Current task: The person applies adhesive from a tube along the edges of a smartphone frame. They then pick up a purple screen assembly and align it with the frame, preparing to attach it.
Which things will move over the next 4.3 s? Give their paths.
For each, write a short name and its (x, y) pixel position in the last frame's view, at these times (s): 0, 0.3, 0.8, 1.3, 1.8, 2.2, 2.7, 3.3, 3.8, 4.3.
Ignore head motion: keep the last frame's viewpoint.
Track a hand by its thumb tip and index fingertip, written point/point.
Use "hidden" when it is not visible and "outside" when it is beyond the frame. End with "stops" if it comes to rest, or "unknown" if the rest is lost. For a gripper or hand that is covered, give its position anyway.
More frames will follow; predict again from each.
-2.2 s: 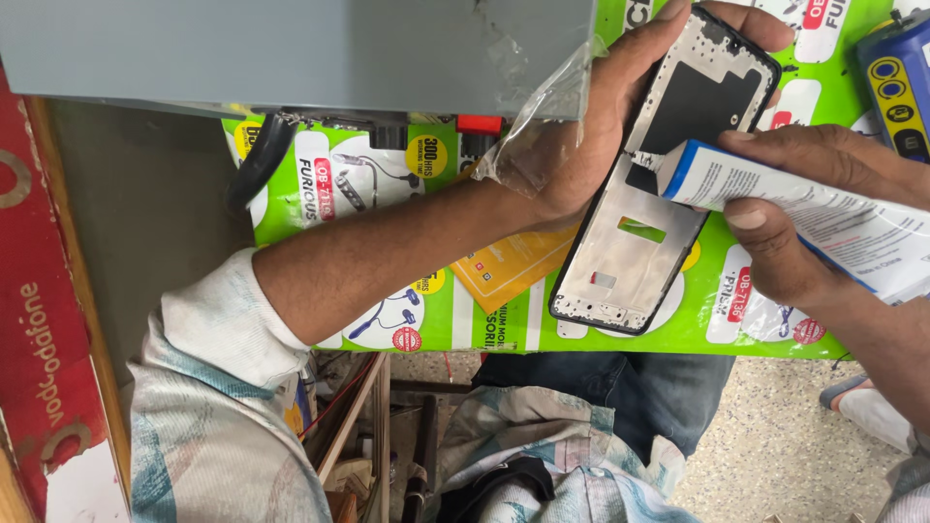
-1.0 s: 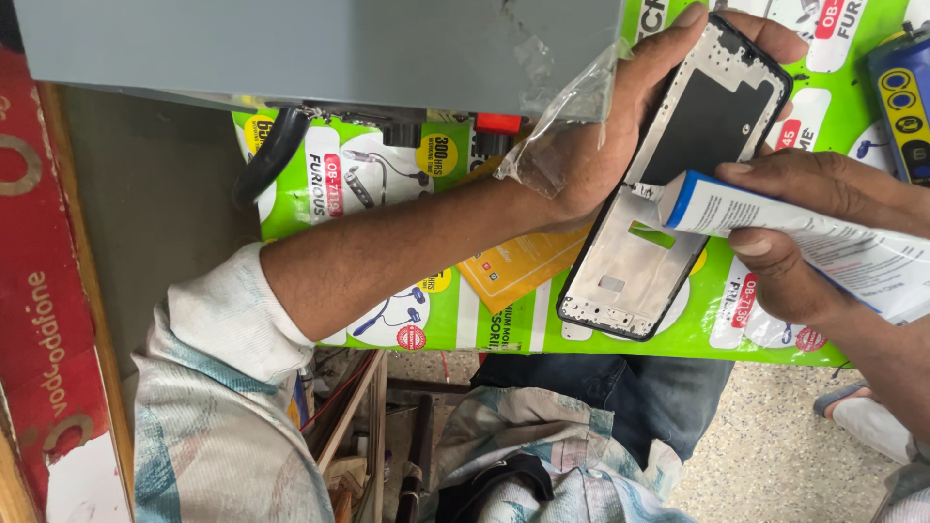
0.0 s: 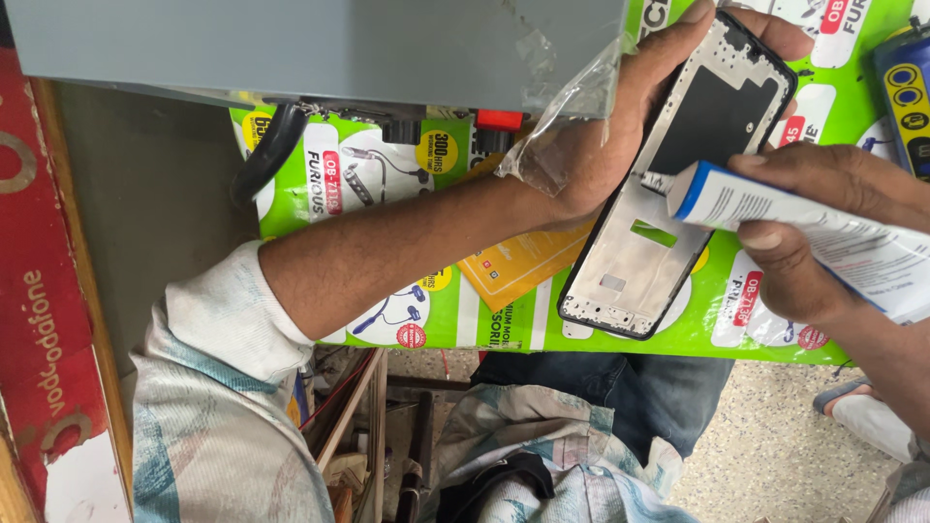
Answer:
smartphone frame: (677, 174) (680, 180) (697, 161) (662, 160) (652, 164) (650, 166) (649, 177) (614, 182) (685, 207) (615, 210)
white and blue adhesive tube: (825, 235) (820, 248) (835, 243) (788, 225) (778, 233) (781, 239) (778, 267) (742, 270) (855, 332) (781, 327)
left hand: (695, 13)/(777, 60) (695, 27)/(765, 79) (710, 0)/(771, 54) (652, 25)/(712, 58) (642, 61)/(673, 31) (642, 48)/(674, 36) (642, 36)/(685, 72) (621, 18)/(668, 72) outside/(792, 41) outside/(721, 60)
right hand: (729, 230)/(740, 166) (761, 275)/(758, 213) (756, 240)/(772, 192) (719, 242)/(726, 176) (712, 252)/(717, 198) (710, 240)/(717, 189) (692, 263)/(698, 203) (659, 266)/(664, 209) (725, 322)/(731, 245) (678, 312)/(679, 248)

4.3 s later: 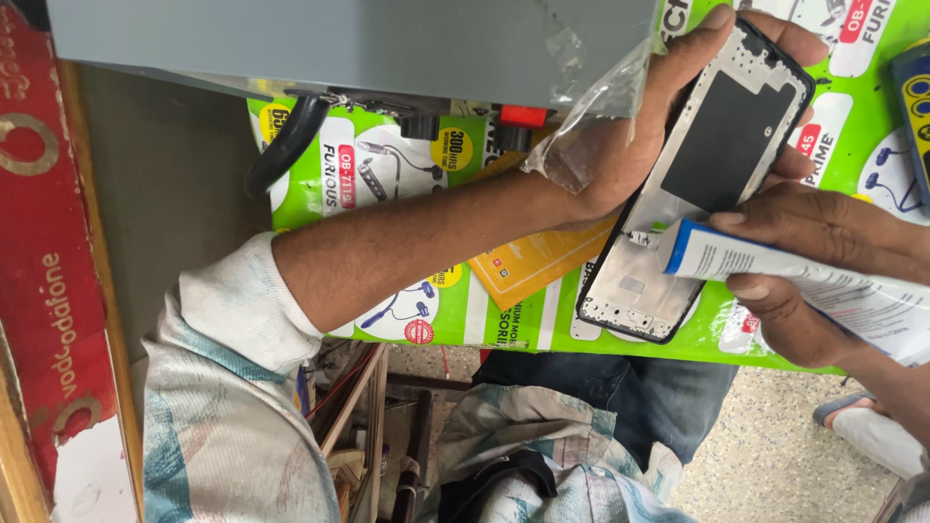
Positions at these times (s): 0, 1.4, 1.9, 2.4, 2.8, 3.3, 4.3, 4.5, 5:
white and blue adhesive tube: (821, 283) (648, 338) (650, 326) (613, 330) (615, 344) (663, 354) (683, 327) (676, 319) (654, 333)
right hand: (731, 274)/(735, 221) (580, 329)/(582, 266) (584, 316)/(586, 264) (554, 323)/(554, 274) (558, 332)/(558, 289) (599, 336)/(596, 301) (624, 333)/(616, 286) (615, 326)/(603, 277) (597, 336)/(585, 291)

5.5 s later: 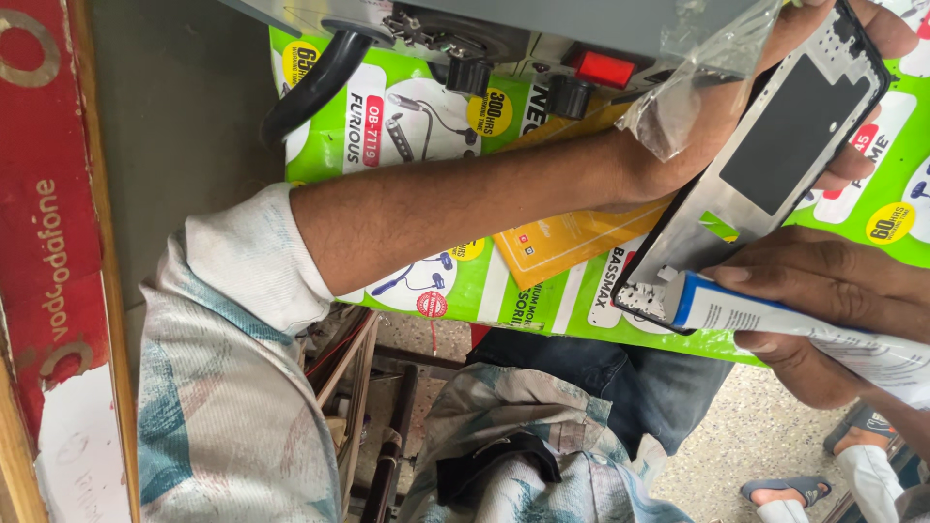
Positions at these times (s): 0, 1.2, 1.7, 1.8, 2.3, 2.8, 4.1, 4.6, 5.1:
smartphone frame: hidden (740, 186) (718, 221) (714, 225) (726, 231) (719, 228) stops
white and blue adhesive tube: (825, 337) (788, 330) (765, 335) (758, 344) (767, 345) (761, 361) (764, 366) (767, 364) (845, 291)
right hand: (736, 325)/(734, 274) (700, 333)/(702, 276) (687, 342)/(690, 288) (677, 346)/(679, 293) (678, 350)/(675, 300) (672, 364)/(670, 315) (676, 362)/(674, 314) (676, 357)/(672, 308) (791, 283)/(782, 236)

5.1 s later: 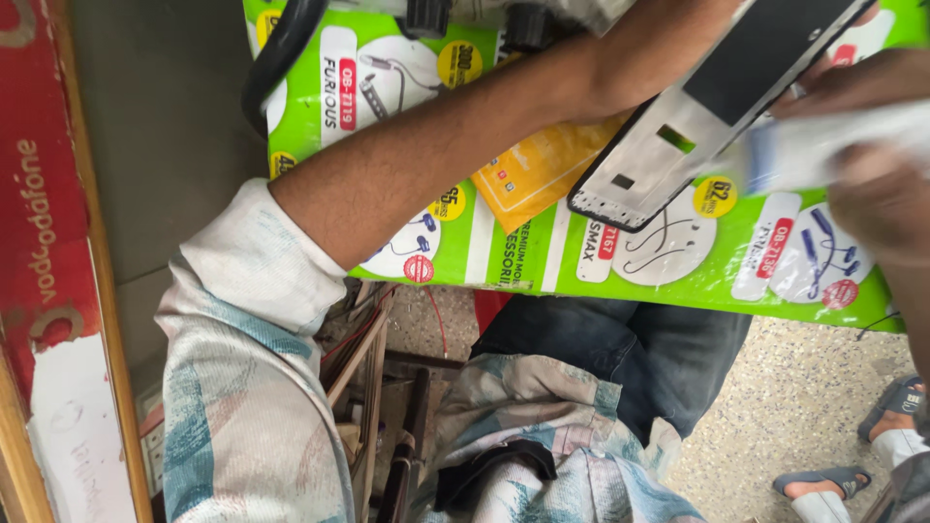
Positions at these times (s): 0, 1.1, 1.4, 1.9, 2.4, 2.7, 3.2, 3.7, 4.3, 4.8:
smartphone frame: (712, 102) (811, 27) (922, 16) outside (911, 31) outside outside outside outside outside
white and blue adhesive tube: (843, 142) outside outside outside outside outside outside outside outside outside
left hand: outside/(835, 16) outside outside outside outside outside (874, 98)/outside outside outside outside
right hand: (787, 143)/(775, 104) (729, 157)/outside (882, 108)/outside outside (908, 110)/outside (918, 120)/outside outside outside outside outside

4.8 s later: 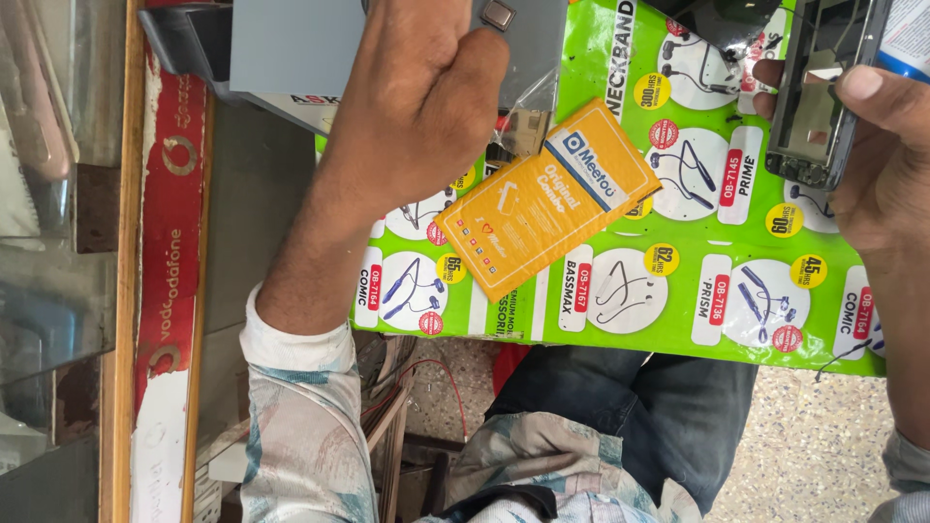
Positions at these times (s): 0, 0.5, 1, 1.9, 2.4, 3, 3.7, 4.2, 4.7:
smartphone frame: (822, 70) (790, 80) (705, 109) (692, 141) (690, 154) (736, 80) (701, 171) (683, 148) (697, 107)
white and blue adhesive tube: (907, 35) (926, 83) (794, 138) (856, 104) (891, 85) (905, 63) (889, 121) (815, 126) (826, 81)
left hand: (479, 33)/(472, 33) (723, 226)/(674, 69) (660, 121)/(674, 57) (635, 76)/(723, 103) (644, 86)/(690, 40) (704, 180)/(631, 19) (657, 226)/(700, 108) (631, 193)/(680, 89) (644, 158)/(694, 39)
right hand: (853, 97)/(798, 52) (767, 174)/(805, 42) (667, 191)/(814, 84) outside/(916, 71) (770, 136)/(783, 64) (841, 90)/(849, 44) (865, 167)/(843, 119) (781, 131)/(756, 92) (754, 66)/(725, 59)

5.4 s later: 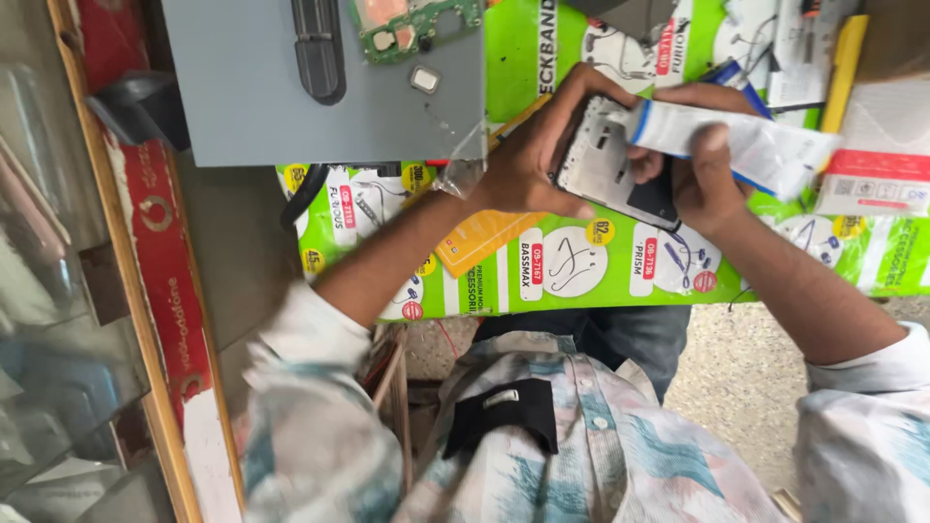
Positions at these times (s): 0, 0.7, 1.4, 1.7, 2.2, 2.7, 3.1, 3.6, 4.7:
smartphone frame: (622, 164) (608, 189) (595, 185) stops
white and blue adhesive tube: (731, 142) (702, 175) (685, 185) (682, 182) (679, 184) (682, 186) (684, 187) (687, 188) (678, 195)
left hand: (590, 217)/(618, 109) (574, 227)/(609, 130) (573, 229)/(601, 134) (575, 229)/(601, 134) (575, 227)/(602, 134) (575, 226)/(605, 132) (575, 229)/(606, 132) (575, 228)/(604, 133) (586, 225)/(607, 134)
right hand: (719, 145)/(679, 103) (644, 163)/(655, 139) (633, 163)/(636, 136) (633, 162)/(636, 130) (625, 166)/(622, 144) (629, 169)/(626, 145) (630, 172)/(624, 145) (634, 173)/(626, 148) (627, 180)/(619, 158)

